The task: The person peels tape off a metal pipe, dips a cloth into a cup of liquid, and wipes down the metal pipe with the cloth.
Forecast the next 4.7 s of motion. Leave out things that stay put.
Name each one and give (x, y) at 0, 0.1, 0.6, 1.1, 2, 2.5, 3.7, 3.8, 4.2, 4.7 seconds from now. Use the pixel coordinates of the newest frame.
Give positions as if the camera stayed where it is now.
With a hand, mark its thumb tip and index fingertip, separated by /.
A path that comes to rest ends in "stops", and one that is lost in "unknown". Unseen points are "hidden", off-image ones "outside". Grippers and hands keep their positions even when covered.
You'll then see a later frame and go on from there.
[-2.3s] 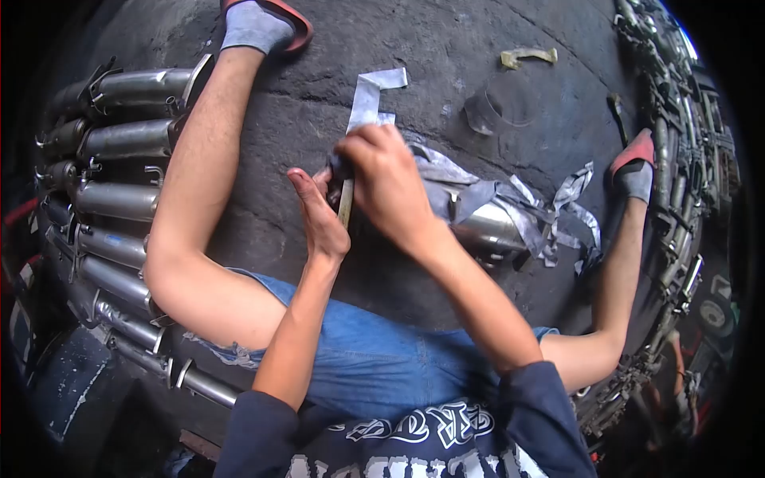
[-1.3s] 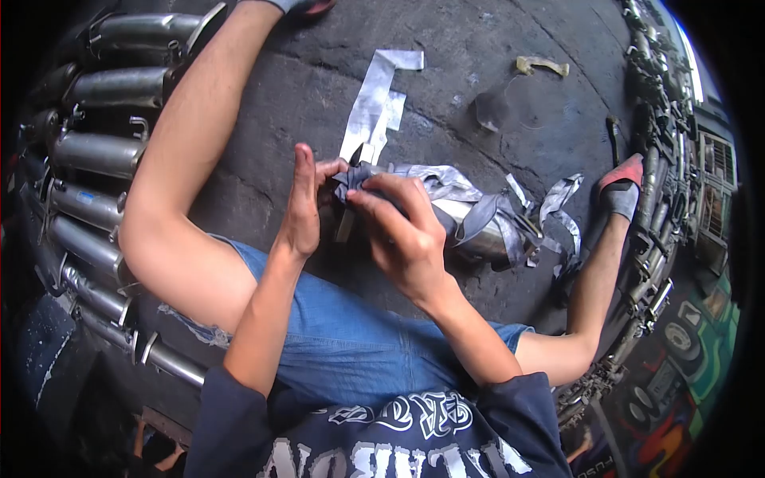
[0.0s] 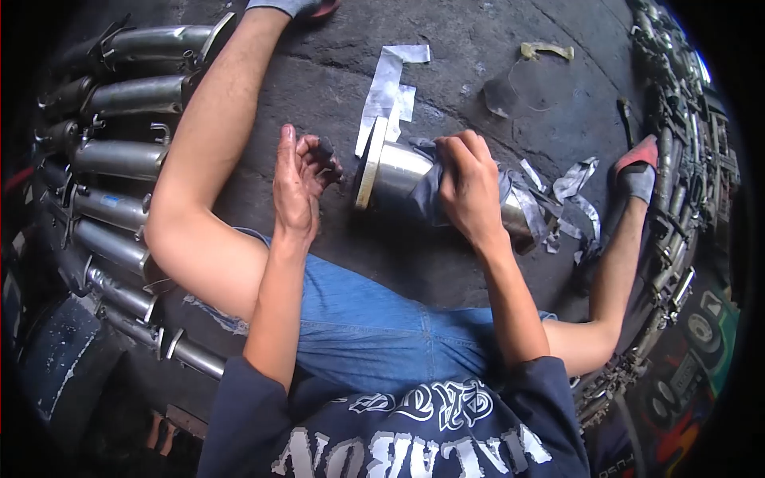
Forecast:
flanged steel pipe with small bent tube: (435, 189) (440, 189) (454, 198) (459, 207) (459, 170) (454, 159) (465, 139) stops
tattered grey cloth: (430, 189) (432, 189) (435, 193) (438, 200) (430, 158) (427, 141) (518, 230) (578, 245) (615, 168) (546, 159)
left hand: (287, 128)/(320, 147) (312, 125)/(327, 143) (325, 85)/(322, 119) (365, 70)/(352, 74) (346, 152)/(339, 131) (357, 127)/(350, 111) (371, 109)/(364, 99) (393, 108)/(386, 95) (504, 187)/(507, 148) (469, 150)/(475, 115)
right hand: (448, 159)/(441, 145) (449, 163)/(443, 147) (451, 171)/(448, 150) (450, 179)/(451, 154) (447, 123)/(446, 123) (439, 113)/(441, 113) (533, 233)/(524, 214) (603, 247)/(603, 221) (631, 178)/(624, 154) (570, 176)/(586, 159)

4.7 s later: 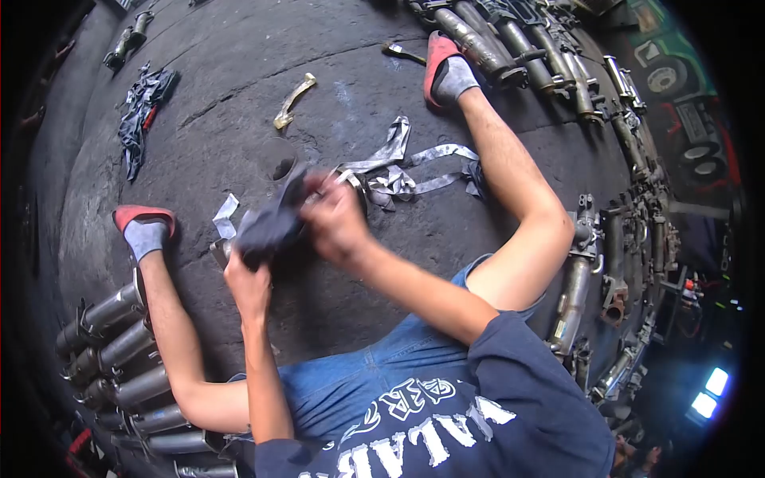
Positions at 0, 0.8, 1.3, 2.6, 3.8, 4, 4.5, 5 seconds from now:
tattered grey cloth: (275, 222) (339, 168) (336, 169) (361, 190) (328, 180) (330, 175) (320, 183) (310, 194)
left hand: (266, 250)/(251, 230) (339, 227)/(330, 216) (335, 225)/(330, 216) (335, 225)/(326, 221) (338, 227)/(329, 222) (337, 225)/(328, 221) (336, 228)/(328, 225) (332, 229)/(327, 226)
right hand: (304, 205)/(308, 178) (343, 163)/(338, 158) (340, 166)/(337, 164) (374, 211)/(362, 206) (335, 173)/(326, 174) (334, 173)/(324, 175) (334, 179)/(323, 179) (321, 194)/(309, 191)

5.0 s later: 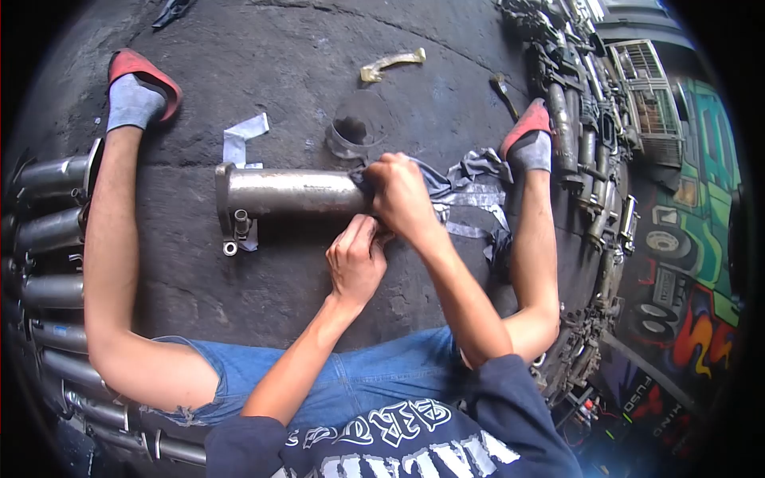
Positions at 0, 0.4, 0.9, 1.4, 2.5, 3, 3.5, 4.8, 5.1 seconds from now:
tattered grey cloth: (373, 179) (415, 164) (518, 209) hidden hidden hidden hidden (502, 207) (499, 205)
left hand: (377, 233)/(376, 227) (387, 234)/(377, 223) (507, 245)/(507, 213) (605, 307)/(607, 290) (480, 298)/(467, 287) unknown
right hand: (385, 187)/(373, 176) (434, 169)/(432, 154) (515, 223)/(519, 190) unknown

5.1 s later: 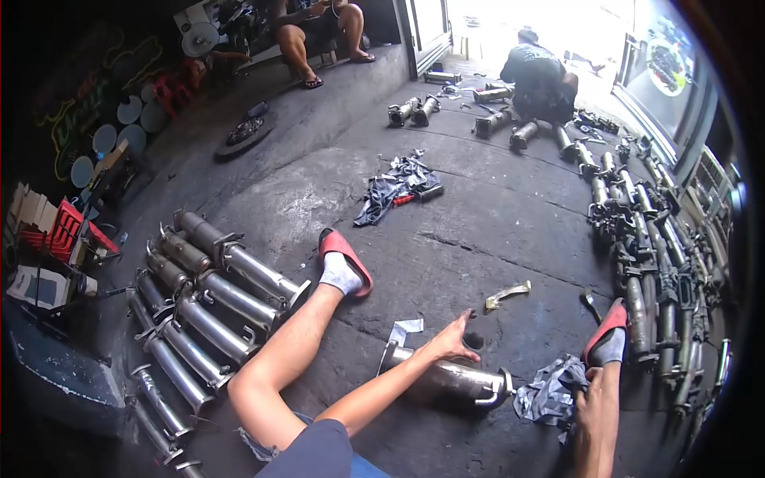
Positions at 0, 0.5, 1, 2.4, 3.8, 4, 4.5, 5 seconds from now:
tattered grey cloth: (559, 387) (567, 380) (555, 381) (541, 344) (535, 331) (521, 345) (468, 366) (441, 361)
clear plastic cup: (475, 335) (503, 343) (561, 378) (530, 341) (499, 333) stops
left hand: (479, 360)/(470, 307) (488, 365)/(491, 320) (531, 393)/(555, 352) (525, 361)/(541, 322) (482, 356)/(496, 304) (435, 343)/(431, 311) (383, 367)/(377, 359) (382, 371)/(380, 364)
right hand: (580, 390)/(591, 372) (570, 389)/(578, 376) (558, 397)/(560, 390) (547, 349)/(546, 339) (543, 335)/(543, 324) (530, 355)/(529, 343) (461, 380)/(461, 376) (448, 374)/(446, 366)

